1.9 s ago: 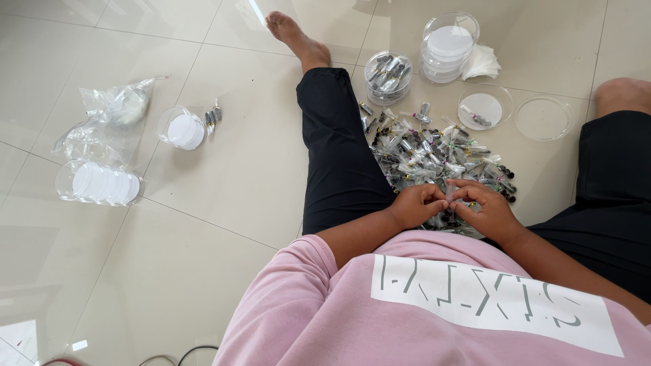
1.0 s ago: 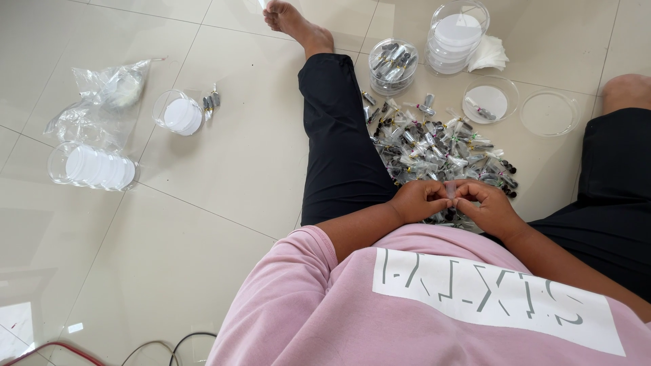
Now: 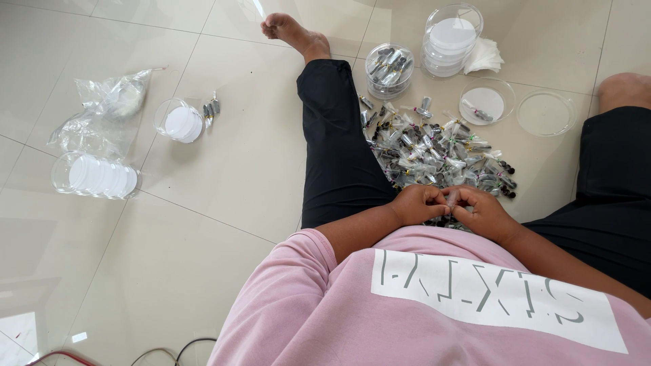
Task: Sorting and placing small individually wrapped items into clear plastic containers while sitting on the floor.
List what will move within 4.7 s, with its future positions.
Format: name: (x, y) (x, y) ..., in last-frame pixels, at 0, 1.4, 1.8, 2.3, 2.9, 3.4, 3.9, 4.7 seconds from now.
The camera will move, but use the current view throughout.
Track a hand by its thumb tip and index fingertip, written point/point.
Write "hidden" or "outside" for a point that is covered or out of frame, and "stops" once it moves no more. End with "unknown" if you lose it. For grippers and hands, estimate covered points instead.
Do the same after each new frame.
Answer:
clear packet of dark balls with pink tie: (451, 202) (443, 194) (444, 196) (447, 180) (485, 106) (482, 114) (480, 107) (477, 91)
left hand: (446, 206)/(446, 203) (441, 200)/(437, 201) (442, 199)/(443, 195) (439, 186)/(438, 172) (427, 180)/(430, 174) (432, 182)/(436, 178) (434, 184)/(438, 180) (412, 157)/(416, 150)
right hand: (452, 206)/(451, 207) (444, 202)/(446, 203) (443, 212)/(447, 203) (451, 193)/(453, 189) (495, 113)/(496, 111) (491, 118)/(499, 118) (445, 117)/(442, 111) (441, 142)/(435, 147)

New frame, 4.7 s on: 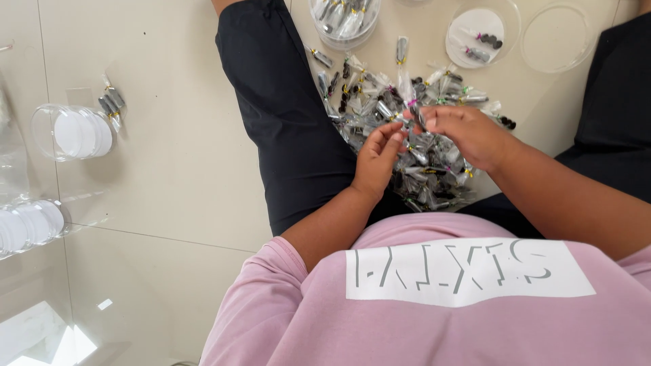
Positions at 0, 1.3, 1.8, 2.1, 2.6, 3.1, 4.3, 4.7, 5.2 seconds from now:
clear packet of dark balls with pink tie: (413, 106) (435, 177) (430, 182) (429, 177) (426, 175) (422, 173) (436, 182) (427, 182) (422, 182)
left hand: (397, 136)/(400, 124) (425, 180)/(428, 175) (426, 184)/(426, 176) (428, 184)/(426, 175) (427, 179)/(424, 168) (428, 180)/(422, 166) (433, 187)/(429, 176) (433, 191)/(428, 177) (426, 183)/(428, 171)
right hand: (435, 121)/(426, 125) (435, 188)/(437, 184) (431, 191)/(433, 189) (437, 184)/(441, 182) (432, 194)/(434, 191) (430, 189)/(431, 182) (438, 186)/(435, 191) (437, 187)/(436, 188) (433, 190)/(431, 190)

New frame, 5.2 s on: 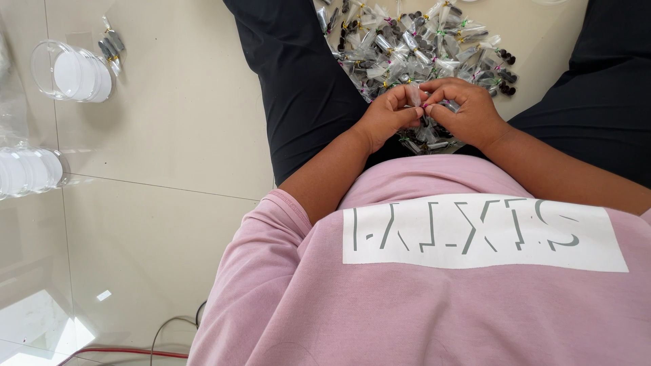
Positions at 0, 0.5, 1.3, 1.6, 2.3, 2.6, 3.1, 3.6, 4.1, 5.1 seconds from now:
clear packet of dark balls with pink tie: (419, 105) (418, 101) (422, 106) (423, 106) (424, 105) (424, 107) (428, 107) (436, 99) (429, 102) (425, 93)
left hand: (423, 110)/(425, 98) (417, 108)/(422, 87) (424, 115)/(424, 97) (425, 113)/(422, 97) (427, 112)/(427, 95) (428, 112)/(427, 96) (430, 115)/(429, 98) (427, 104)/(425, 84) (425, 118)/(421, 71) (419, 106)/(422, 97)
right hand: (429, 108)/(428, 107) (424, 108)/(425, 99) (432, 111)/(427, 109) (430, 112)/(429, 108) (425, 114)/(428, 112) (428, 113)/(432, 115) (434, 113)/(437, 115) (441, 108)/(442, 109) (433, 109)/(432, 107) (430, 103)/(434, 99)

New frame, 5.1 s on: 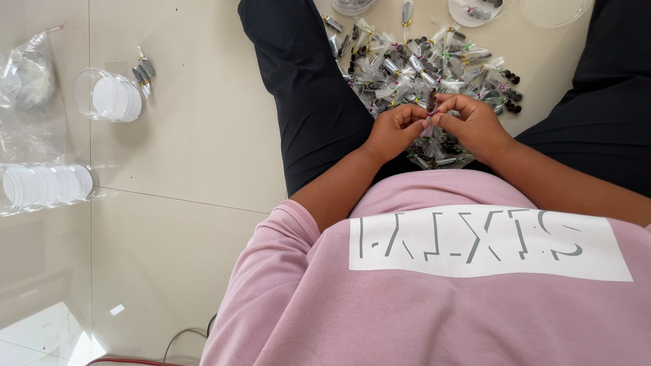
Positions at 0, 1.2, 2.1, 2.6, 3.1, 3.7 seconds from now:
clear packet of dark balls with pink tie: (431, 111) (433, 119) outside (467, 6) outside outside
left hand: (425, 122)/(428, 114) (432, 131)/(430, 127) (419, 107)/(424, 98) (422, 109)/(428, 104) stops
right hand: (434, 120)/(438, 115) (436, 120)/(440, 118) outside outside (501, 4)/(496, 9) (495, 92)/(501, 91)

